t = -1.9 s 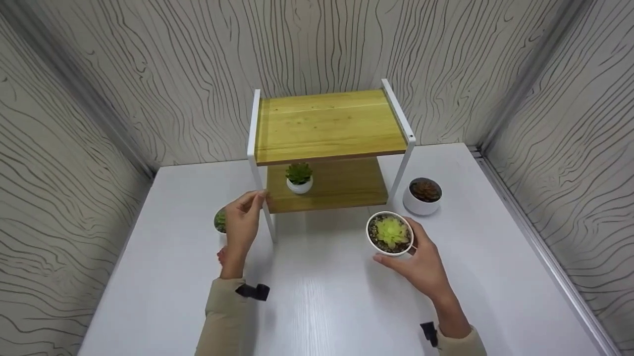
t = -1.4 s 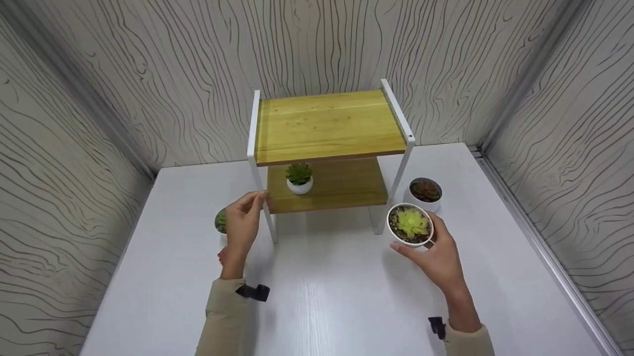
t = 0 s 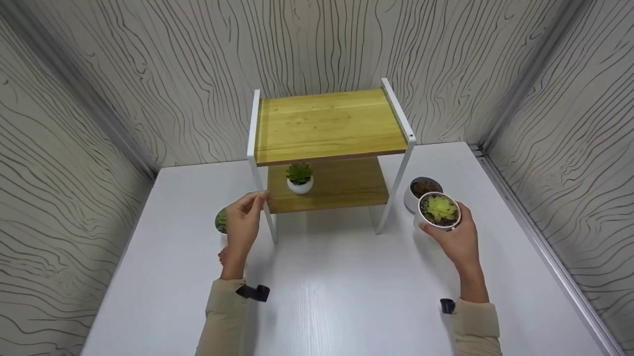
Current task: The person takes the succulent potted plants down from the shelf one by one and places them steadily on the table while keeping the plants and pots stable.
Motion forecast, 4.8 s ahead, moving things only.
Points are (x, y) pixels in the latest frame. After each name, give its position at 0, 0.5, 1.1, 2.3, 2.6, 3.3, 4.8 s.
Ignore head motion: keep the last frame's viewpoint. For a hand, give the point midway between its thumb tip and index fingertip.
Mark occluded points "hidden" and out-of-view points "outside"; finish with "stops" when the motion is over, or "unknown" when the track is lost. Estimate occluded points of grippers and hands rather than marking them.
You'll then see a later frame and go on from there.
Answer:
right hand: (444, 221) (447, 225) (448, 230) (451, 231) (451, 232) (450, 233) (451, 203)

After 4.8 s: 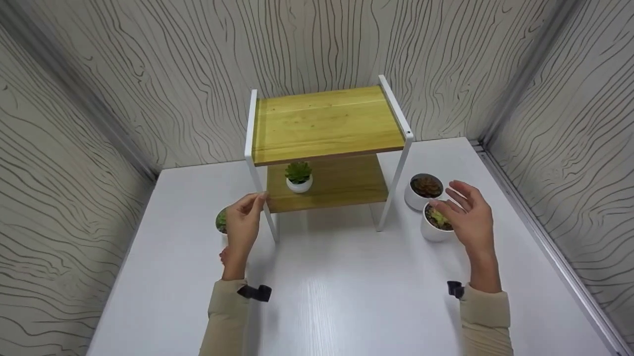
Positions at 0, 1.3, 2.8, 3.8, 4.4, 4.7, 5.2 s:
left hand: (274, 202) (278, 212) (310, 183) (305, 177) (308, 181) (312, 186) (315, 189)
right hand: (450, 199) (409, 184) (401, 177) stops

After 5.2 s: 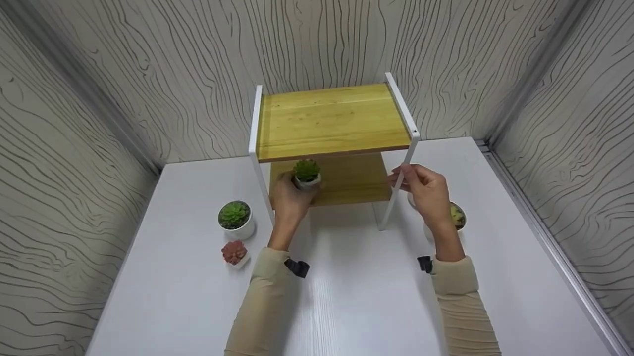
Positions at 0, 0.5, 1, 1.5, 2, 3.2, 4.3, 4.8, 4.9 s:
bright green succulent in small white pot: (307, 174) (307, 174) (309, 174) (309, 175) (313, 179) (310, 197) (287, 217) (267, 220) (262, 221)
left hand: (318, 187) (317, 186) (319, 185) (322, 187) (324, 191) (320, 210) (300, 229) (279, 231) (275, 231)

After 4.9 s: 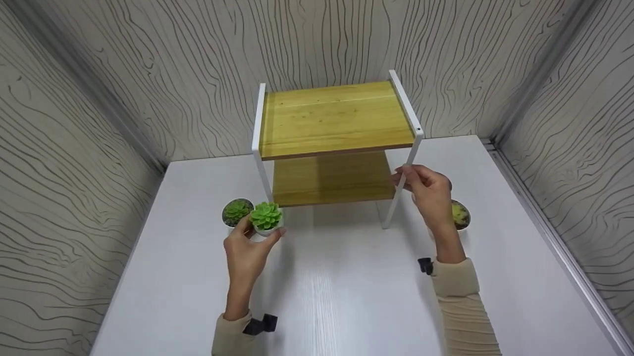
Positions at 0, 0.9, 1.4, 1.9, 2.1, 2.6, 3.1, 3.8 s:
bright green succulent in small white pot: (266, 219) (233, 214) (219, 217) (205, 225) (201, 228) (202, 234) (205, 238) (210, 236)
left hand: (278, 229) (246, 224) (232, 226) (219, 233) (216, 235) (216, 241) (217, 246) (221, 243)

